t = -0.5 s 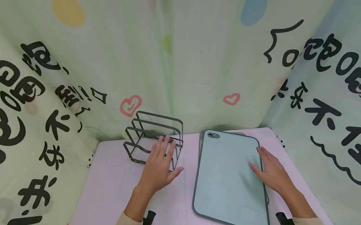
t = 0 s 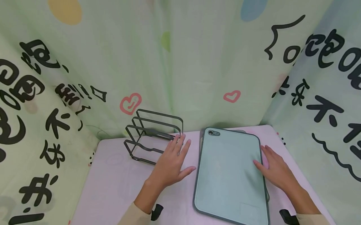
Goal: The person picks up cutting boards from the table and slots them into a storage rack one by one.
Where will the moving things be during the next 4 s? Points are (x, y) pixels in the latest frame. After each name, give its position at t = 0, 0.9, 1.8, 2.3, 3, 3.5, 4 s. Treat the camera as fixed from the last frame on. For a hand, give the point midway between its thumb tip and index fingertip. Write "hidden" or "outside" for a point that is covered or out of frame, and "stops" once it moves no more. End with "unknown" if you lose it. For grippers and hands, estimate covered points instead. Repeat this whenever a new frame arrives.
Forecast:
left hand: (196, 153) (211, 155) (208, 152) stops
right hand: (260, 152) (268, 156) (267, 160) (266, 161) (262, 164) (262, 165) (262, 167)

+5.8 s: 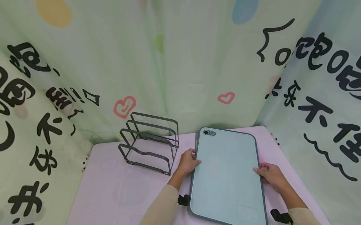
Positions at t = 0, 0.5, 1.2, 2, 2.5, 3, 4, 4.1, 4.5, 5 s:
light blue cutting board with dark rim: (227, 174) (229, 169) (231, 161) (230, 146) (229, 134) (225, 124) (215, 113) (215, 112) (211, 111) (201, 110)
left hand: (203, 155) (203, 151) (203, 142) (198, 132) (195, 124) (190, 117) (182, 110) (181, 109) (178, 108) (170, 106)
right hand: (258, 165) (261, 160) (265, 151) (266, 138) (267, 127) (264, 120) (255, 116) (254, 117) (248, 117) (239, 118)

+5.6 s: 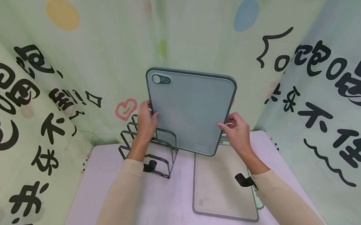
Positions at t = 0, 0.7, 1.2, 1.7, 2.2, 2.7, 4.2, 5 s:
light blue cutting board with dark rim: (189, 112) (177, 110) (167, 109) (161, 109) (154, 110) (151, 112) stops
left hand: (160, 107) (152, 105) (145, 105) (139, 104) (134, 104) (131, 106) (133, 106) (135, 108)
right hand: (225, 122) (213, 120) (204, 118) (197, 117) (190, 120) (186, 120) (184, 117) (190, 117)

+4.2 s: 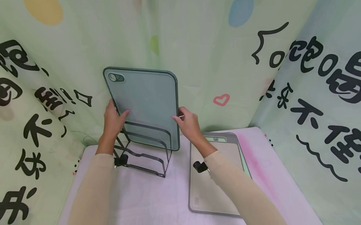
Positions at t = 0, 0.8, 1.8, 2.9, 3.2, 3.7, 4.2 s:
left hand: (126, 104) (128, 107) (137, 121) (165, 138) (174, 142) (187, 148) (196, 151)
right hand: (178, 115) (185, 115) (207, 127) (236, 142) (241, 144) (248, 150) (249, 154)

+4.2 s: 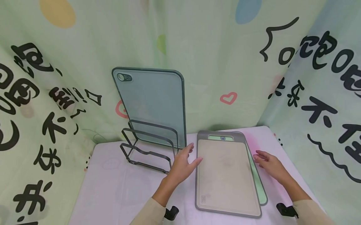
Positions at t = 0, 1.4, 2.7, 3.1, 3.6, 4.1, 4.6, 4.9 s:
left hand: (202, 149) (202, 152) (203, 156) stops
right hand: (257, 153) (254, 155) (251, 159) (250, 159) (250, 160) (251, 159) stops

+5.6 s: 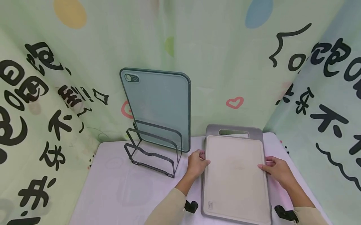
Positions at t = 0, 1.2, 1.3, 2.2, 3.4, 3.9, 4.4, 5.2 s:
beige cutting board with gray handle: (236, 173) (238, 162) (238, 161) (234, 148) (223, 133) (215, 130) (204, 127) (188, 125)
left hand: (212, 156) (212, 147) (211, 146) (204, 136) (191, 126) (184, 123) (175, 119) (164, 115)
right hand: (264, 160) (271, 152) (269, 151) (267, 142) (256, 136) (248, 135) (236, 132) (220, 132)

